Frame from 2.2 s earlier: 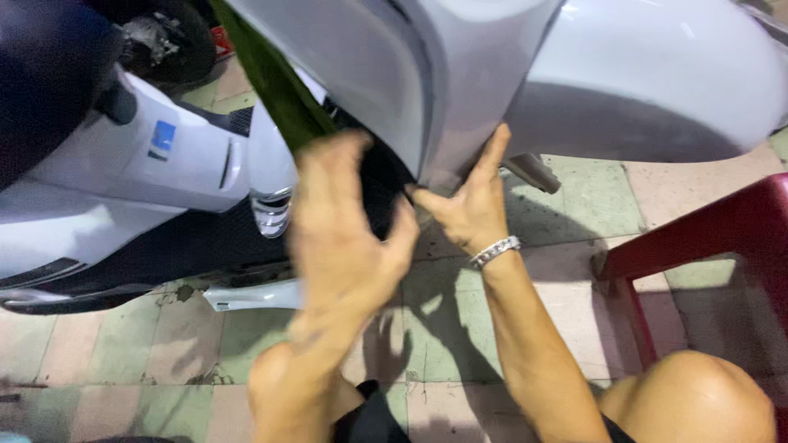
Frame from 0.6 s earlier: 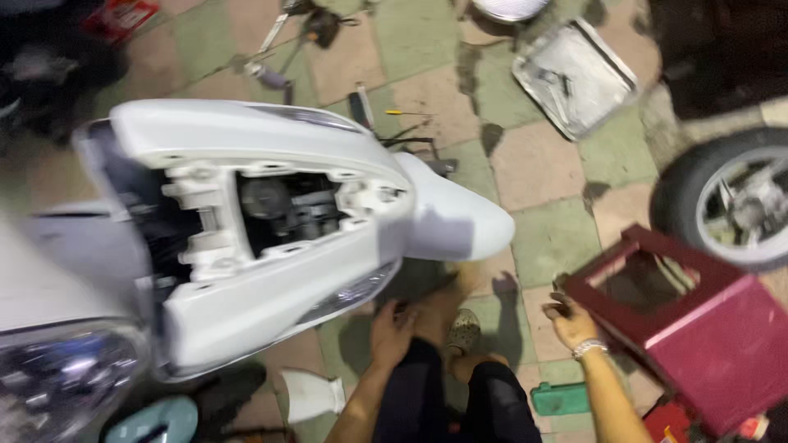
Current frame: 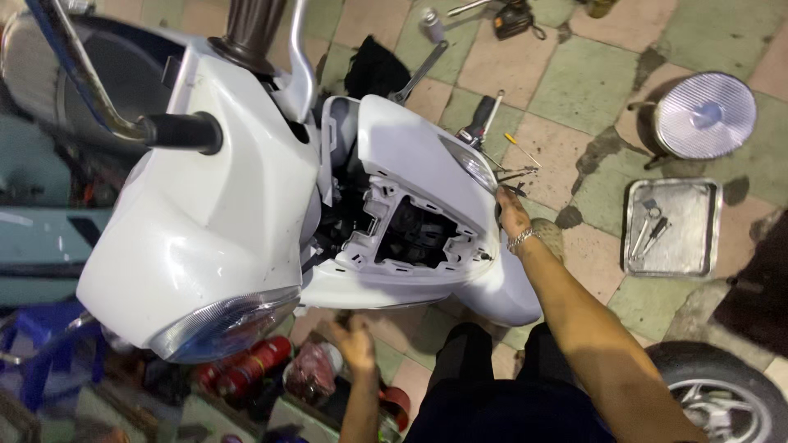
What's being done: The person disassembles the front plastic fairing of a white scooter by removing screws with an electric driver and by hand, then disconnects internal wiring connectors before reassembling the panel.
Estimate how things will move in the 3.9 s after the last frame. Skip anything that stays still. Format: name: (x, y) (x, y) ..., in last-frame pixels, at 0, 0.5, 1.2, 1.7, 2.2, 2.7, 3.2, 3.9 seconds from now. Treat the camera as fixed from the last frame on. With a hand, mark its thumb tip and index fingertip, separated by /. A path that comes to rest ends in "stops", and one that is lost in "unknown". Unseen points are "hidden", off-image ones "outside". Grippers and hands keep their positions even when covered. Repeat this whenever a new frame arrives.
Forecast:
white scooter front fairing: (406, 209) (398, 207) (406, 221) (411, 223) (433, 240) stops
white triangular plastic panel: (358, 149) (358, 149) (358, 149) (358, 149) (358, 149) (358, 149) (363, 162) (333, 166)
left hand: (352, 315)/(329, 311) (317, 314)/(318, 294) (347, 288)/(307, 318) (389, 333)/(363, 341) (585, 158)/(563, 165) (484, 75)/(474, 85) (392, 157)/(409, 154) (356, 130)/(347, 151)
right hand: (502, 191)/(500, 189) (492, 162)/(470, 174) (490, 176)/(472, 189) (493, 182)/(491, 186) (531, 147)/(532, 161) (476, 88)/(475, 100) (497, 71)/(496, 81) (446, 90)/(452, 96)

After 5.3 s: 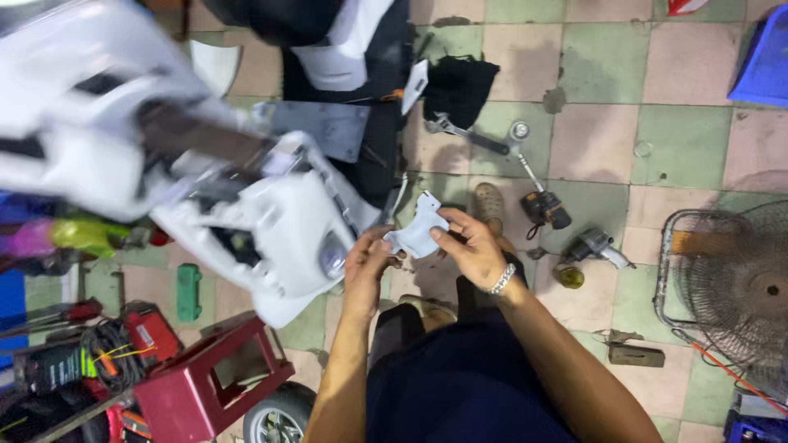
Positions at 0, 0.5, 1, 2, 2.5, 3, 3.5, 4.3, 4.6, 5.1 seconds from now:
small curved white plastic cover: (419, 229) (265, 290) (183, 235) (208, 191) (207, 187) (177, 208) (207, 197) (209, 182) (202, 190) (208, 180)
left hand: (388, 245)/(392, 230) (248, 316)/(238, 300) (173, 265)/(159, 250) (199, 185)/(208, 193) (197, 178)/(209, 187) (185, 233)/(171, 214) (157, 217)/(162, 207) (172, 202)/(177, 194) (170, 211)/(171, 203) (180, 198)/(183, 192)
right hand: (435, 235)/(432, 218) (294, 294)/(288, 266) (215, 241)/(222, 219) (234, 245)/(236, 235) (232, 241)/(234, 232) (196, 223)/(217, 211) (254, 202)/(256, 202) (245, 190)/(252, 183) (231, 204)/(238, 195) (242, 183)/(250, 180)

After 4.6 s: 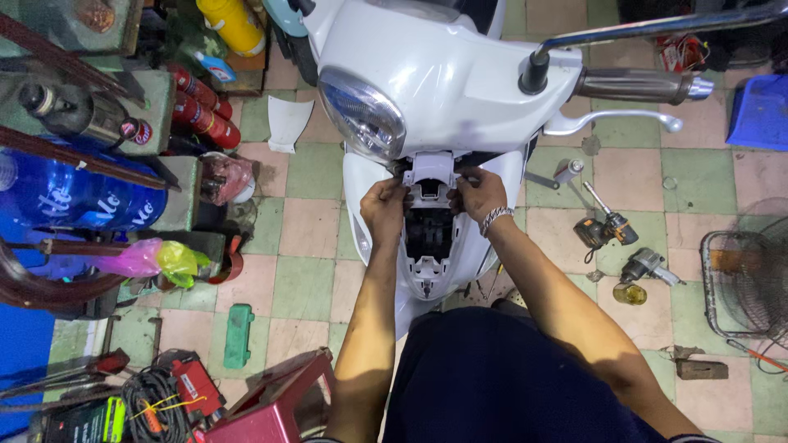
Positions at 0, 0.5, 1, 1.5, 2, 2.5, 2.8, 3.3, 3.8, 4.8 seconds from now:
small curved white plastic cover: (432, 167) (432, 161) (431, 175) (435, 168) (434, 171) (435, 162) (436, 160) (433, 168) (434, 161) (437, 151)
left hand: (402, 186)/(401, 179) (414, 173)/(413, 169) (431, 184)/(427, 189) (434, 181)/(434, 180) (410, 176)/(423, 174) (412, 178)/(409, 173) (416, 168)/(421, 176) (406, 180)/(412, 196) (404, 162)/(407, 184) (417, 161)/(404, 153)
right hand: (458, 178)/(455, 174) (459, 164)/(457, 165) (451, 196)/(451, 192) (455, 186)/(459, 173) (447, 183)/(450, 171) (456, 162)/(455, 165) (458, 148)/(456, 166) (454, 174)/(461, 170) (445, 173)/(450, 170) (462, 167)/(467, 159)

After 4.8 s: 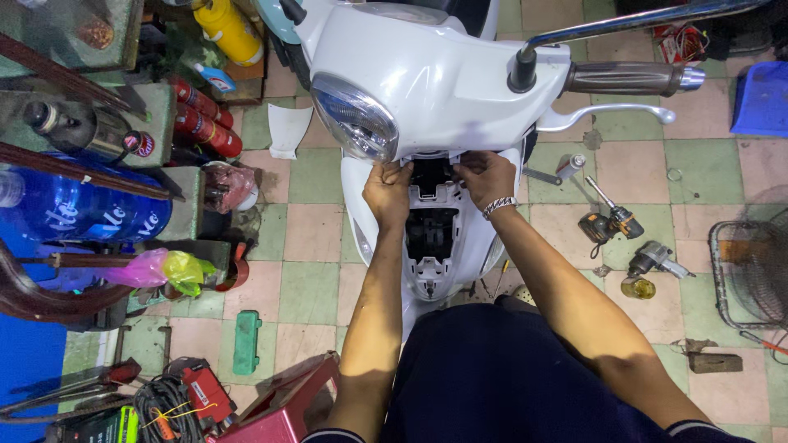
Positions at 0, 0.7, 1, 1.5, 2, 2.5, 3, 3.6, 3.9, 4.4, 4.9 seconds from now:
small curved white plastic cover: (430, 154) (428, 163) (428, 165) (426, 171) (424, 177) (457, 189) (454, 188) (442, 183) (430, 174) (430, 172) (428, 164)
left hand: (411, 164)/(398, 157) (408, 176)/(398, 176) (407, 179)/(398, 180) (406, 182)/(396, 181) (404, 191)/(392, 188) (435, 199)/(424, 186) (427, 199)/(423, 186) (431, 195)/(434, 181) (436, 190)/(432, 180) (417, 188)/(400, 180) (407, 165)/(405, 172)
right hand: (456, 168)/(461, 160) (455, 185)/(455, 176) (455, 193)/(456, 180) (451, 201)/(453, 189) (456, 197)/(454, 194) (443, 212)/(442, 200) (450, 196)/(439, 203) (458, 159)/(440, 178) (444, 194)/(449, 183) (443, 194)/(453, 181) (453, 168)/(453, 168)

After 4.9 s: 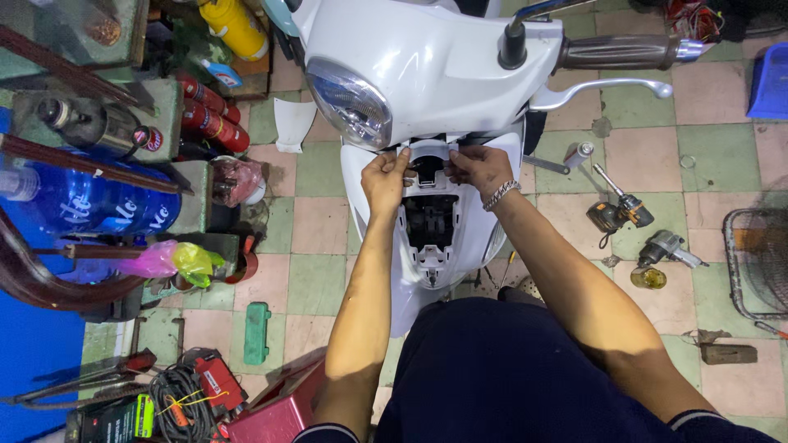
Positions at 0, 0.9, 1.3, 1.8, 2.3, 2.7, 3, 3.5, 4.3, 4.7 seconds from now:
left hand: (407, 150)/(406, 158) (421, 163)/(424, 171) (417, 155)/(422, 153) (406, 161)/(402, 153) (405, 159)/(391, 145) (410, 155)/(396, 143) (410, 158)/(395, 142) (396, 146)/(395, 142) (398, 162)/(402, 153) (403, 164)/(402, 155)
right hand: (454, 153)/(455, 154) (447, 182)/(454, 165) (458, 147)/(459, 147) (461, 157)/(466, 145) (458, 156)/(472, 141) (455, 144)/(460, 143) (458, 147)/(461, 144) (460, 142)/(462, 142) stops

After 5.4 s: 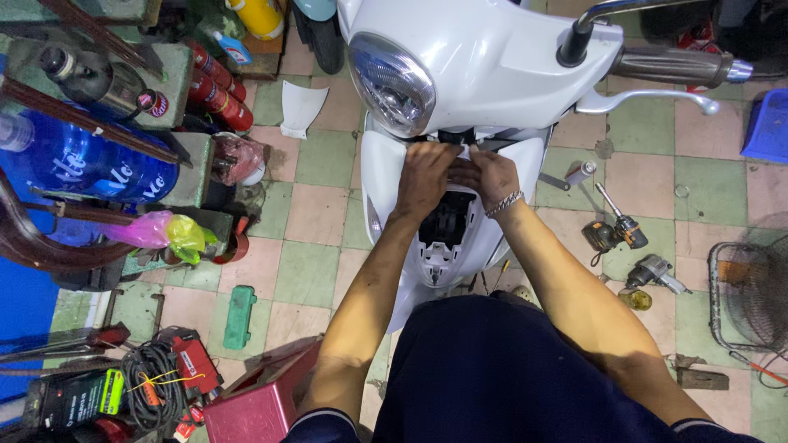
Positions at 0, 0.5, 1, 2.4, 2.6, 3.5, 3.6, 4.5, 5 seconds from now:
left hand: (447, 162)/(460, 147) (430, 148)/(423, 141) (429, 149)/(425, 142) (429, 146)/(428, 143) (434, 148)/(425, 139) (433, 151)/(424, 148) (434, 152)/(425, 151) (429, 151)/(424, 145) (428, 151)/(425, 146)
right hand: (475, 146)/(464, 152) (486, 142)/(472, 148) (485, 144)/(474, 146) (492, 142)/(474, 147) (491, 143)/(477, 145) (484, 144)/(472, 150) (487, 144)/(473, 147) (508, 144)/(491, 149) (508, 140)/(490, 145)

